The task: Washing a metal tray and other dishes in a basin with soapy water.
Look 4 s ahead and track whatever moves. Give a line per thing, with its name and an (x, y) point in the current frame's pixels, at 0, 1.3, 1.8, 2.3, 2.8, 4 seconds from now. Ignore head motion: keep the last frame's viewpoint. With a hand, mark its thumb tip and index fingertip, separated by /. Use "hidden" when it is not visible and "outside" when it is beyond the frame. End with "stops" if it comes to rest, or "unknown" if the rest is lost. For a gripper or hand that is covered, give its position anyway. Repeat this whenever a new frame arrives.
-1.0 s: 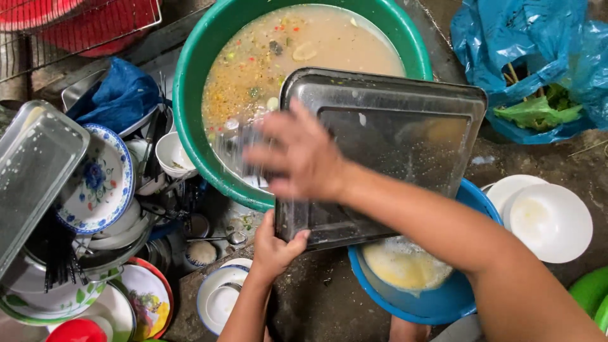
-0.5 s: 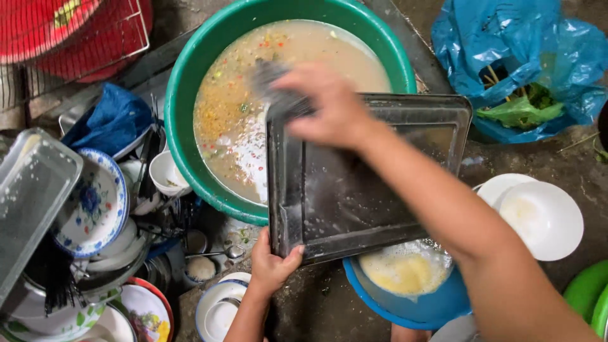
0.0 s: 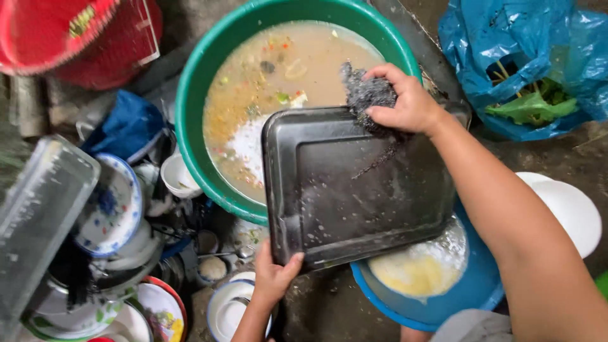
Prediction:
dark rectangular metal tray: (361, 185) (295, 164) (285, 147) (246, 92) (271, 84) (242, 142)
steel wool scrubber: (369, 98) (259, 134) (397, 60) (349, 135) (400, 89) (402, 211)
left hand: (299, 255)/(285, 238) (204, 238)/(229, 210) (156, 258)/(183, 210) (174, 261)/(183, 201) (197, 231)/(215, 219) (180, 239)/(198, 200)
right hand: (373, 109)/(368, 76) (284, 166)/(266, 123) (395, 73)/(411, 36) (340, 136)/(349, 113) (381, 104)/(379, 78) (401, 214)/(390, 187)

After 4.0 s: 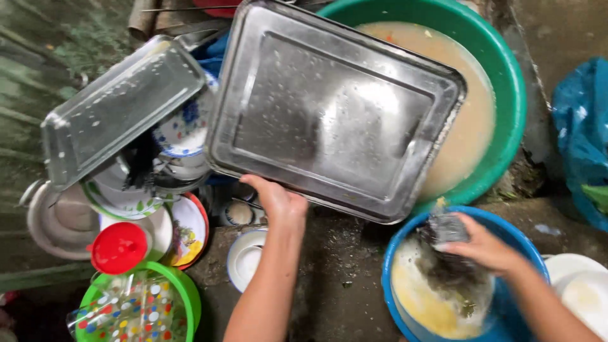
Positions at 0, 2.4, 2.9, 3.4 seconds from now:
dark rectangular metal tray: (333, 112) (346, 116) (313, 49) (201, 8)
steel wool scrubber: (447, 245) hidden (430, 118) (435, 144)
left hand: (241, 175)/(267, 147) (261, 157)/(282, 138) (223, 148)/(242, 116) outside/(87, 0)

